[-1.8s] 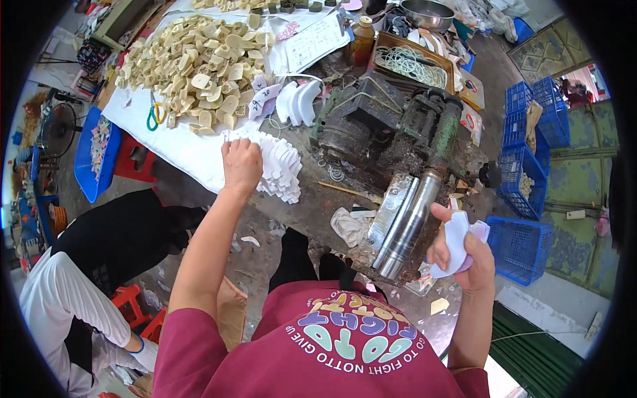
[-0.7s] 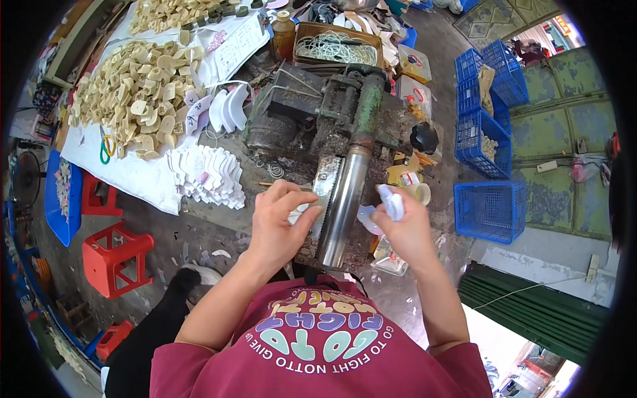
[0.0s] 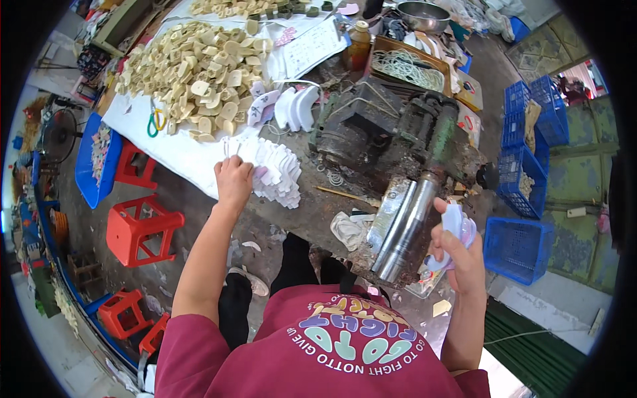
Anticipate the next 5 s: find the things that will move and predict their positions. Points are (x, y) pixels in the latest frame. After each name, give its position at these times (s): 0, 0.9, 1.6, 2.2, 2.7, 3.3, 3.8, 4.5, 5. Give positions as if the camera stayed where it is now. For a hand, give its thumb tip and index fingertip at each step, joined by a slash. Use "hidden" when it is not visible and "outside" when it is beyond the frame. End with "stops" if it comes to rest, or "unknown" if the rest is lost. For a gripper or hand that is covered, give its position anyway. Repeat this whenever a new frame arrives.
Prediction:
stack of curved white fabric pieces: (455, 234) (464, 238) (458, 233) (421, 241) (426, 264) (419, 257) (419, 258) (417, 256) (439, 239)
curved white-lilac fabric piece: hidden (430, 246) (269, 155) hidden hidden hidden hidden hidden hidden
left hand: (249, 168)/(249, 164) (413, 249)/(411, 239) (259, 154)/(259, 152) (400, 250)/(403, 242) (407, 268)/(410, 271) (402, 259)/(400, 268) (403, 260)/(402, 269) (402, 256)/(399, 267) (391, 242)/(392, 249)
right hand: (440, 234)/(438, 205) (440, 247)/(450, 212) (458, 224)/(443, 206) (400, 254)/(410, 203) (399, 298)/(392, 234) (399, 279)/(387, 229) (397, 277)/(388, 227) (396, 273)/(387, 225) (416, 248)/(419, 213)

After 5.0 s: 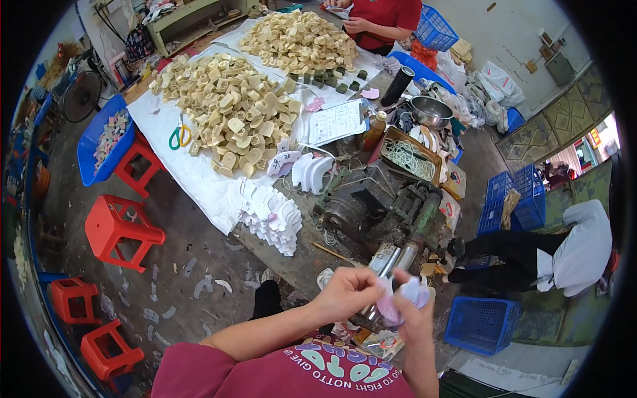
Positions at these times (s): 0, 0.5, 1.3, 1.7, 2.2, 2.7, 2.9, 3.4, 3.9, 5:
stack of curved white fabric pieces: (415, 293) (431, 314) (435, 294) (421, 285) (398, 290) (426, 280) (431, 287) (415, 284) (427, 288) (400, 298)
curved white-lilac fabric piece: (387, 302) (399, 294) (278, 202) hidden hidden hidden hidden hidden hidden hidden
curved white-lilac fabric piece: hidden hidden hidden hidden hidden (392, 292) (394, 290) (376, 277) (250, 202) hidden
left hand: (380, 287)/(379, 293) (390, 291)/(391, 285) (270, 202)/(269, 200) (278, 227)/(279, 213) (381, 286)/(384, 286) (376, 280)/(376, 282) (382, 288)/(385, 285) (365, 280)/(369, 270) (235, 197)/(236, 194) (386, 299)/(385, 306)
right hand: (397, 297)/(400, 273) (421, 318)/(408, 297) (445, 283)/(418, 275) (408, 291)/(404, 262) (374, 299)/(395, 259) (406, 286)/(415, 260) (414, 291)/(423, 265) (402, 288)/(411, 270) (427, 283)/(415, 266) (388, 315)/(376, 275)

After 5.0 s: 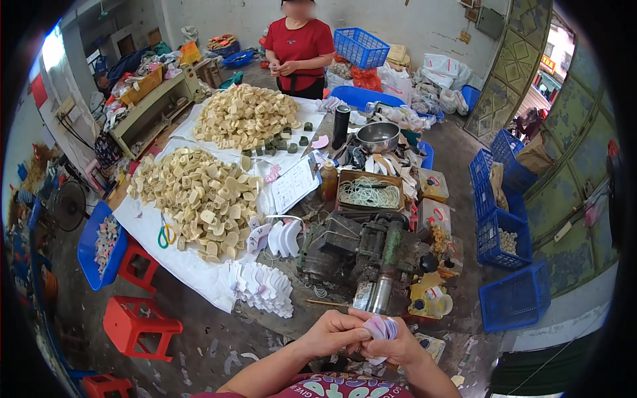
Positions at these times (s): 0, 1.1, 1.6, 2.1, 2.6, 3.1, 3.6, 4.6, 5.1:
stack of curved white fabric pieces: (381, 329) (403, 314) (423, 302) (417, 297) (418, 305) (423, 328) (421, 332) (415, 321) (422, 335)
blue clipboard with handwritten sheet: (295, 184) (295, 184) (295, 184) (295, 184) (295, 184) (304, 191) (275, 159) (259, 172) (259, 172)
curved white-lilac fabric piece: hidden (361, 317) (235, 279) hidden hidden hidden hidden hidden hidden
left hand: (367, 334)/(369, 340) (353, 322)/(354, 312) (228, 278)/(227, 278) (246, 297)/(247, 291) (286, 201)/(286, 195) (294, 174)/(293, 166) (256, 161)/(259, 161) (287, 177)/(291, 169) (297, 178)/(299, 169)
right hand: (371, 347)/(355, 315) (392, 318)/(397, 299) (404, 305)/(416, 284) (399, 294)/(414, 276) (402, 302)/(417, 283) (411, 319)/(429, 304) (408, 324)/(426, 313) (405, 312)/(422, 304) (414, 326)/(430, 318)

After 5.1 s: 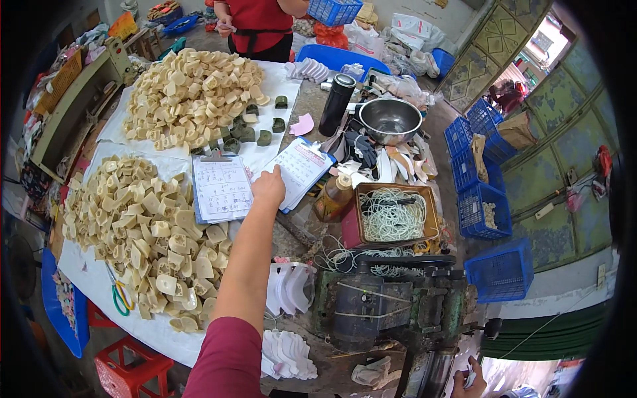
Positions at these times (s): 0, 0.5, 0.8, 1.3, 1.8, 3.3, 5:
stack of curved white fabric pieces: (469, 377) (468, 376) (474, 373) (456, 379) outside outside (454, 377)
left hand: (275, 182)/(275, 167) (281, 185)/(282, 171) (294, 201)/(294, 179) outside/(397, 388) outside outside (287, 184)/(293, 170)
right hand: (461, 371)/(473, 357) (460, 372)/(472, 357) (463, 368)/(471, 351) (432, 389)/(444, 356) outside/(403, 395) outside/(461, 384) (438, 373)/(454, 349)

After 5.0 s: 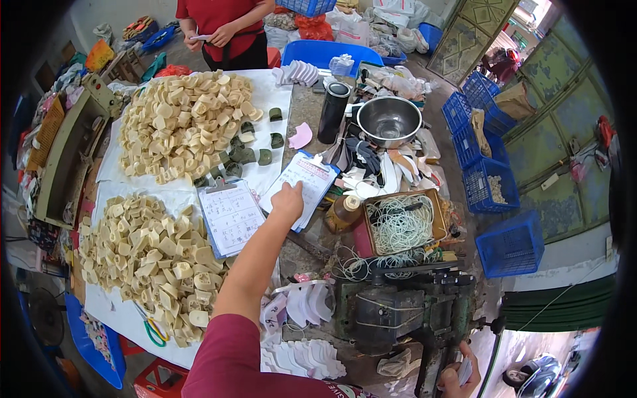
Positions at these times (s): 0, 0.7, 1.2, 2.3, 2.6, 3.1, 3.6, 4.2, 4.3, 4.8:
stack of curved white fabric pieces: (464, 370) (416, 392) outside (478, 345) (481, 353) (449, 393) (480, 370) (478, 345) (485, 345) (466, 377)
curved white-lilac fabric piece: hidden hidden hidden (423, 372) (305, 360) hidden hidden hidden hidden hidden
curved white-lilac fabric piece: hidden hidden hidden hidden hidden hidden (464, 394) (428, 377) (385, 374) (323, 391)
left hand: (295, 198)/(299, 183) outside/(411, 394) outside (408, 372)/(405, 371) (314, 365)/(312, 366) outside/(442, 396) (453, 390)/(454, 385) (403, 370)/(401, 369) (360, 368)/(358, 370) (377, 382)/(375, 378)
right hand: (450, 368)/(463, 345) outside/(423, 366) outside/(429, 386) (465, 352)/(468, 336) (472, 361)/(470, 342) outside/(439, 377) (472, 377)/(478, 352) (468, 350)/(473, 332) (473, 350)/(477, 331) (459, 383)/(462, 353)

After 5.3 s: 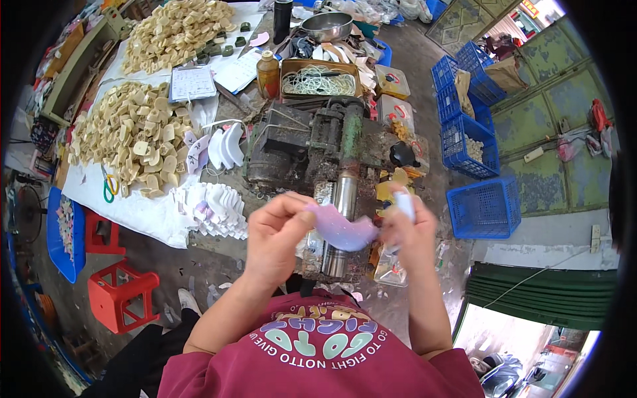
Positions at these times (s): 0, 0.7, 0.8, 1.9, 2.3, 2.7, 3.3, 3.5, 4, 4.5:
stack of curved white fabric pieces: (404, 207) (386, 212) (393, 207) (349, 234) (401, 215) (404, 219) (397, 213) (384, 210) (348, 226) (405, 217)
curved white-lilac fabric piece: (343, 231) (321, 229) (310, 223) hidden hidden hidden hidden hidden hidden hidden
curved white-lilac fabric piece: hidden hidden hidden hidden (357, 247) (374, 230) (196, 203) hidden hidden hidden
left hand: (315, 215)/(322, 217) (305, 221)/(303, 214) (282, 213)/(281, 209) (336, 229)/(338, 233) (334, 239)/(337, 243) (323, 230)/(322, 219) (190, 196)/(187, 194) (205, 213)/(203, 208) (333, 224)/(335, 226) (322, 231)/(321, 218)
right hand: (380, 223)/(387, 187) (375, 214)/(384, 189) (381, 211)/(387, 190) (322, 256)/(332, 198) (377, 225)/(384, 193) (380, 226)/(385, 203) (377, 215)/(384, 192) (354, 221)/(365, 185) (324, 246)/(328, 196) (379, 227)/(383, 202)

